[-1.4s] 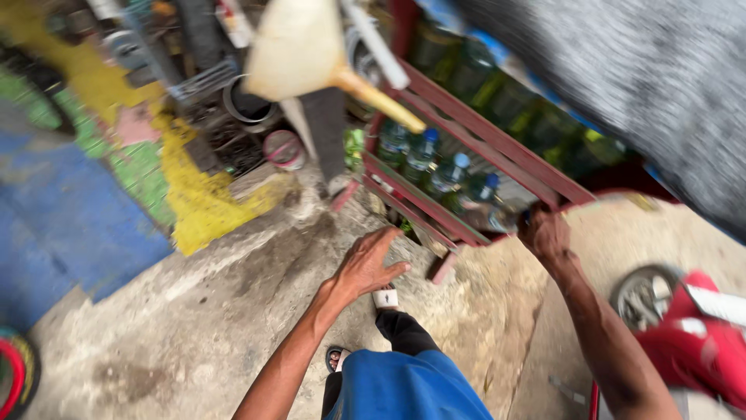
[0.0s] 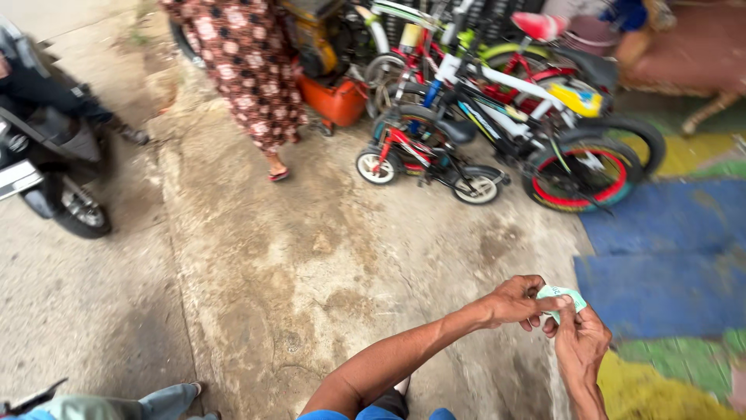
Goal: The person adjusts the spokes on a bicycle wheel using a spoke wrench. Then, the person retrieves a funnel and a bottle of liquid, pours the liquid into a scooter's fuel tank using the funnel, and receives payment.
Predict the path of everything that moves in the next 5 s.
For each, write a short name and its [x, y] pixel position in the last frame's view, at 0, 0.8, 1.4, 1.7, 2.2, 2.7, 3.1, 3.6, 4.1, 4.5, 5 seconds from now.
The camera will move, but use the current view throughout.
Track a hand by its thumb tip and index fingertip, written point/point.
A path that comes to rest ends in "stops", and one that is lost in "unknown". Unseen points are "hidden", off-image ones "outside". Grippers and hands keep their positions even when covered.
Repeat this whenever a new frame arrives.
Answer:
green banknote: [561, 300] [462, 241] [399, 209] [368, 212] [360, 192] [362, 177] [414, 174] [482, 221] [519, 238] [606, 223] outside
left hand: [561, 303]/[546, 307] [464, 237]/[459, 234] [403, 204]/[404, 204] [369, 203]/[372, 200] [356, 189]/[354, 190] [358, 170]/[365, 172] [408, 172]/[408, 178] [443, 196]/[431, 200] [460, 212]/[446, 212] [672, 101]/[663, 91] outside
right hand: [565, 300]/[555, 296] [478, 248]/[475, 239] [424, 209]/[417, 210] [377, 208]/[373, 208] [371, 189]/[372, 193] [371, 178]/[372, 183] [421, 175]/[418, 180] [485, 223]/[483, 221] [518, 234]/[518, 229] [606, 220]/[603, 213] outside

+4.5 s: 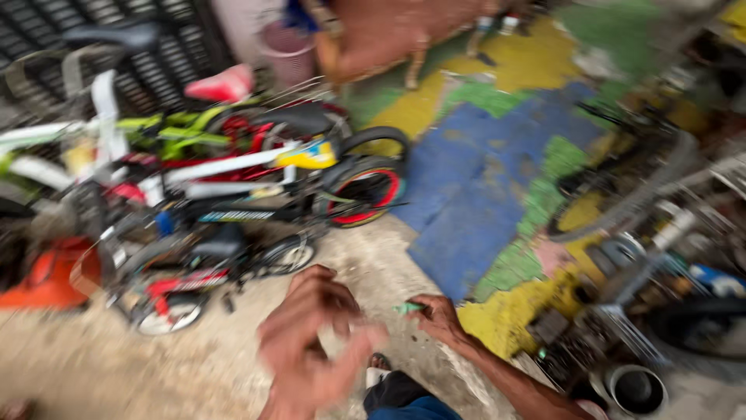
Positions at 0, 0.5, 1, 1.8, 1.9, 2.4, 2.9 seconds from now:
green banknote: [409, 308] [544, 149] [527, 52] [611, 11] [619, 1] outside outside
left hand: [370, 352]/[355, 328] [587, 223]/[606, 223] [538, 26]/outside outside/[603, 1] outside outside outside
right hand: [407, 307]/[401, 296] [543, 160]/[541, 143] [536, 59]/[532, 50] [617, 15]/[613, 16] [626, 5]/[622, 6] outside outside

